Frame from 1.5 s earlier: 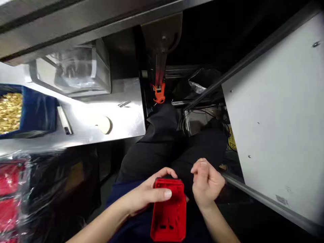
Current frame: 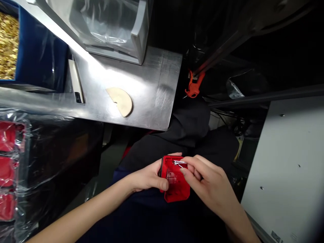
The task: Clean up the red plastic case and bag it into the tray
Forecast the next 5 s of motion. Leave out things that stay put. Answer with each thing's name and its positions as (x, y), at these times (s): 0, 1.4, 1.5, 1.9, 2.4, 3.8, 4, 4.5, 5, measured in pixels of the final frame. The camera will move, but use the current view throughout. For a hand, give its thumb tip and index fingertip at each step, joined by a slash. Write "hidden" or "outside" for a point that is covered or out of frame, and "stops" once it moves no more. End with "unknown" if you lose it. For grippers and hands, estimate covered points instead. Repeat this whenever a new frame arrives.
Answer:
red plastic case with black trim: (175, 179) (177, 177) (175, 175) (176, 173) (178, 180) (171, 186) (169, 189) (182, 184) (195, 205)
metal nail clipper: (180, 164) (185, 166) (182, 169) (178, 168) (181, 165) (157, 94) stops
left hand: (170, 189)/(181, 155) (175, 191)/(180, 151) (178, 193)/(181, 152) (180, 195)/(182, 152) (175, 184)/(181, 152) (173, 192)/(178, 160) (173, 190)/(173, 159) (191, 192)/(183, 157) (196, 184)/(202, 176)
right hand: (184, 169)/(179, 166) (188, 169)/(184, 165) (182, 173)/(178, 167) (179, 171)/(174, 166) (186, 174)/(180, 165) (157, 104)/(160, 89) (176, 123)/(173, 118) (181, 203)/(179, 204) (192, 233)/(186, 222)

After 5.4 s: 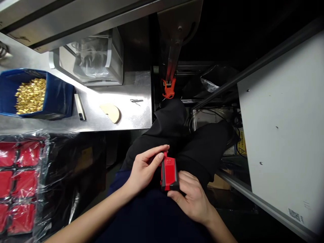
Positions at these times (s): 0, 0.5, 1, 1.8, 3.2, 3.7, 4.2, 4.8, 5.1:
red plastic case with black trim: (170, 172) (168, 170) (168, 169) (167, 172) (166, 172) (165, 172) (167, 171) (166, 161) (152, 157)
left hand: (164, 154)/(168, 146) (164, 159)/(171, 154) (167, 171)/(175, 168) (166, 175)/(172, 167) (162, 173)/(171, 169) (161, 171)/(171, 169) (165, 178)/(173, 168) (167, 183)/(168, 142) (149, 146)/(159, 141)
right hand: (169, 193)/(167, 191) (168, 183)/(165, 185) (166, 179)/(162, 178) (177, 176)/(174, 183) (173, 175)/(173, 182) (174, 173)/(172, 180) (168, 187)/(166, 189) (175, 154)/(168, 161) (156, 170)/(156, 172)

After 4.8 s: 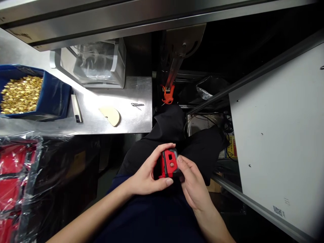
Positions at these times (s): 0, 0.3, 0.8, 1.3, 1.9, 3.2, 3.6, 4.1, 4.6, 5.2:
red plastic case with black trim: (170, 164) (156, 161) (158, 154) (155, 149) (113, 161) (151, 178) (149, 175) (147, 174) (147, 174) (149, 177)
cream half-round eraser: (110, 116) (110, 116) (110, 116) (110, 116) (110, 116) (158, 187) (147, 184) (154, 184) (152, 179) (159, 184)
left hand: (173, 186)/(172, 146) (154, 150)/(162, 145) (161, 173)/(152, 132) (147, 178)/(138, 132) (98, 144)/(116, 138) (151, 151)/(161, 160) (151, 151)/(161, 160) (148, 150)/(159, 158) (150, 150)/(159, 158) (152, 151)/(161, 159)
right hand: (179, 158)/(171, 165) (161, 173)/(159, 176) (167, 155)/(167, 169) (168, 149)/(168, 155) (127, 156)/(134, 170) (161, 191)/(160, 183) (156, 188)/(155, 187) (156, 186)/(151, 181) (155, 181)/(158, 181) (161, 181)/(163, 185)

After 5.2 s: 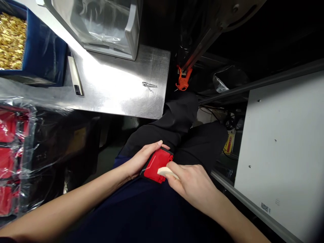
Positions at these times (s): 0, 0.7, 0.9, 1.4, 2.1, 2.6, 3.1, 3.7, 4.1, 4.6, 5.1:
red plastic case with black trim: (158, 165) (158, 163) (156, 164) (156, 164) (158, 164) (138, 160) (111, 130) (119, 151) (122, 161) (132, 178) (147, 162)
cream half-round eraser: (167, 173) (166, 169) (194, 161) (165, 158) (167, 171) (123, 107) (105, 85) stops
orange air blow gun: (183, 79) (183, 79) (183, 79) (183, 79) (183, 79) (183, 79) (180, 82) (183, 143) (177, 181) (193, 171) (197, 110)
left hand: (164, 140)/(170, 149) (164, 139)/(169, 148) (160, 137)/(170, 151) (163, 138)/(169, 148) (165, 139)/(170, 148) (126, 136)/(145, 138) (92, 110)/(117, 108) (112, 134)/(126, 132) (129, 176)/(129, 141) (127, 193)/(144, 144) (150, 183)/(156, 140)
right hand: (170, 171)/(171, 175) (170, 168)/(173, 172) (189, 156)/(186, 153) (170, 166)/(168, 166) (172, 173)/(169, 172) (131, 99)/(137, 92) (185, 80)/(175, 75) (192, 143)/(185, 133) (188, 187)/(197, 187) (205, 183)/(221, 175) (204, 107)/(191, 102)

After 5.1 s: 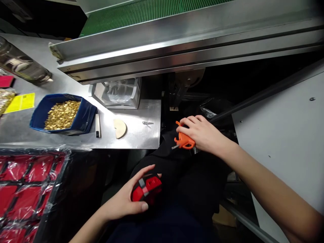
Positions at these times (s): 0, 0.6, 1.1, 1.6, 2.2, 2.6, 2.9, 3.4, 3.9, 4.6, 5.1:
red plastic case with black trim: (147, 189) (137, 142) (140, 139) (143, 135) (148, 131) stops
metal nail clipper: (148, 124) (148, 124) (146, 124) (137, 114) stops
orange air blow gun: (185, 138) (172, 116) stops
small clear plastic bag: hidden hidden hidden hidden hidden (120, 95) (128, 121) (183, 168) (188, 164) (196, 170) (182, 167)
left hand: (148, 207)/(154, 167) (136, 131)/(138, 133) (137, 132)/(136, 132) unknown
right hand: (188, 135)/(179, 133) (175, 113)/(169, 110) (153, 121)/(153, 120) (149, 113)/(148, 113) (158, 132)/(156, 130) (161, 131)/(157, 131) (146, 134)/(146, 129) (182, 169)/(177, 175) (201, 171)/(193, 171) (190, 168)/(192, 176) (188, 172)/(194, 181)

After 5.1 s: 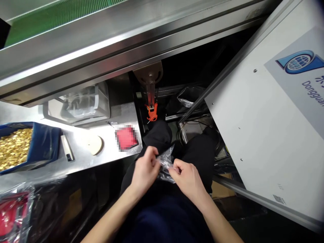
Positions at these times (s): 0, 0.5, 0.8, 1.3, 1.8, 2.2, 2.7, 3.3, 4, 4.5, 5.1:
red plastic case with black trim: (126, 138) (126, 138) (126, 139) (127, 180) (144, 169) (158, 166) (151, 170) (151, 164) (157, 162) (159, 160) (140, 185)
small clear plastic bag: (166, 165) (117, 190) (108, 183) (112, 172) (137, 152) (149, 148) (144, 162) (147, 157) (152, 155) (154, 159) (138, 178)
left hand: (159, 162)/(157, 157) (114, 189)/(106, 199) (98, 184)/(99, 199) (107, 171)/(107, 182) (125, 169)/(126, 167) (143, 167)/(144, 167) (146, 178)/(148, 183) (161, 202)/(172, 199) (146, 169)/(142, 170) (147, 174)/(143, 173) (131, 168)/(143, 170)
right hand: (173, 168)/(179, 175) (126, 182)/(128, 166) (122, 144)/(126, 148) (137, 186)/(134, 187) (148, 175)/(148, 175) (161, 176)/(160, 176) (159, 182)/(157, 183) (158, 174)/(157, 176) (163, 166)/(158, 165) (165, 165)/(161, 166) (143, 192)/(143, 187)

